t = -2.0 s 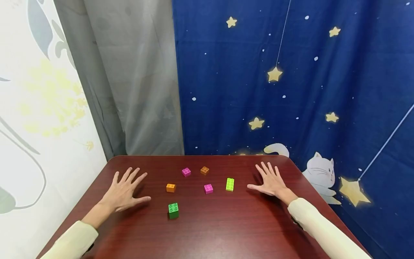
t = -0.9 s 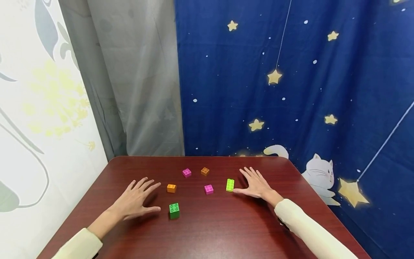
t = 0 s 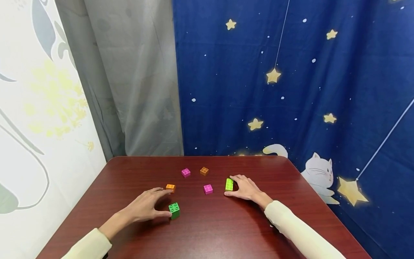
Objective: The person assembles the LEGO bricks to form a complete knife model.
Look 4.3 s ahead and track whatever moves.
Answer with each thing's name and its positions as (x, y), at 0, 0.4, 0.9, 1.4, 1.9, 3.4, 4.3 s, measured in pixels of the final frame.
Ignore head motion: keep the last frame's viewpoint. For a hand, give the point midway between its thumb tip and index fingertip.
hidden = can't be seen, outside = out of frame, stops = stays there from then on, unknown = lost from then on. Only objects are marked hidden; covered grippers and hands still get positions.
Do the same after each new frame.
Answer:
dark green square brick: (174, 210) (174, 210) (175, 208) (177, 206) (179, 204) stops
lime green long brick: (230, 185) (229, 185) (230, 185) (232, 184) (233, 184) (206, 187) (186, 199)
left hand: (168, 204) (170, 209) (171, 211) (173, 208) (175, 206) stops
right hand: (224, 185) (222, 185) (224, 185) (227, 183) (227, 185) (201, 189) (181, 200)

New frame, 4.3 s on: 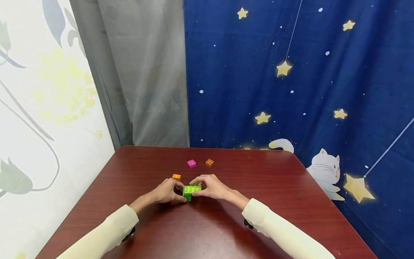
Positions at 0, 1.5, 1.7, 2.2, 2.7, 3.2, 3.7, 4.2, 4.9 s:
right hand: (187, 191) (181, 192) (181, 191) (181, 192) (182, 189) (182, 190) (190, 188) (206, 179) (207, 181)

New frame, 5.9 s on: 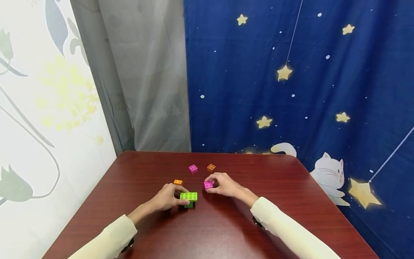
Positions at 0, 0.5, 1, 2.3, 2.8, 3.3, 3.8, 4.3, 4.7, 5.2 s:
pink square brick: (209, 185) (201, 186) (191, 190) (189, 193) (186, 195) stops
right hand: (202, 188) (194, 189) (185, 193) (182, 197) (179, 198) (179, 198) (181, 194) (182, 195) (181, 195) (188, 193)

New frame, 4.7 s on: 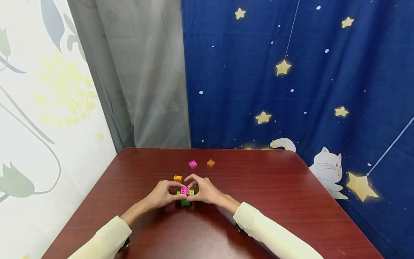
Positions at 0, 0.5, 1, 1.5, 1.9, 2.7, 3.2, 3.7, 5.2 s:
brown square brick: (211, 163) (211, 163) (211, 163) (211, 163) (210, 163) (210, 163) (210, 165) (212, 169) (207, 183)
right hand: (181, 191) (187, 189) (200, 176) (207, 169) (208, 164) (206, 163) (206, 166) (207, 170) (201, 184)

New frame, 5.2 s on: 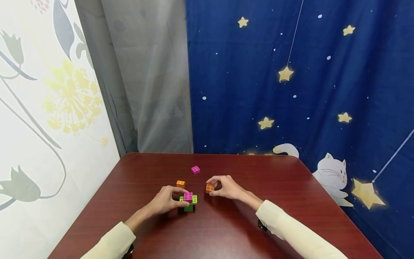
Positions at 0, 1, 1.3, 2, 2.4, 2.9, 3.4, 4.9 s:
brown square brick: (210, 188) (196, 186) (191, 191) (188, 193) stops
right hand: (205, 189) (190, 189) (185, 193) (181, 196) (181, 196) (183, 196) (184, 195) (199, 166)

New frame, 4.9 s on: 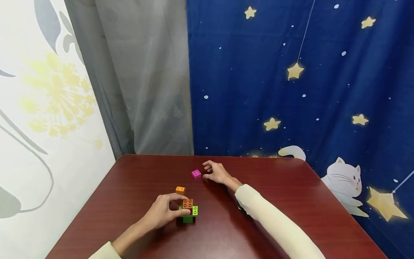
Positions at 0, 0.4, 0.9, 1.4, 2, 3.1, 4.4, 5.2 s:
pink square brick: (196, 173) (196, 173) (196, 175) (199, 178) (204, 183) (202, 190) (188, 203) (188, 202)
right hand: (200, 171) (196, 172) (194, 175) (196, 180) (201, 183) (198, 191) (182, 205) (182, 204)

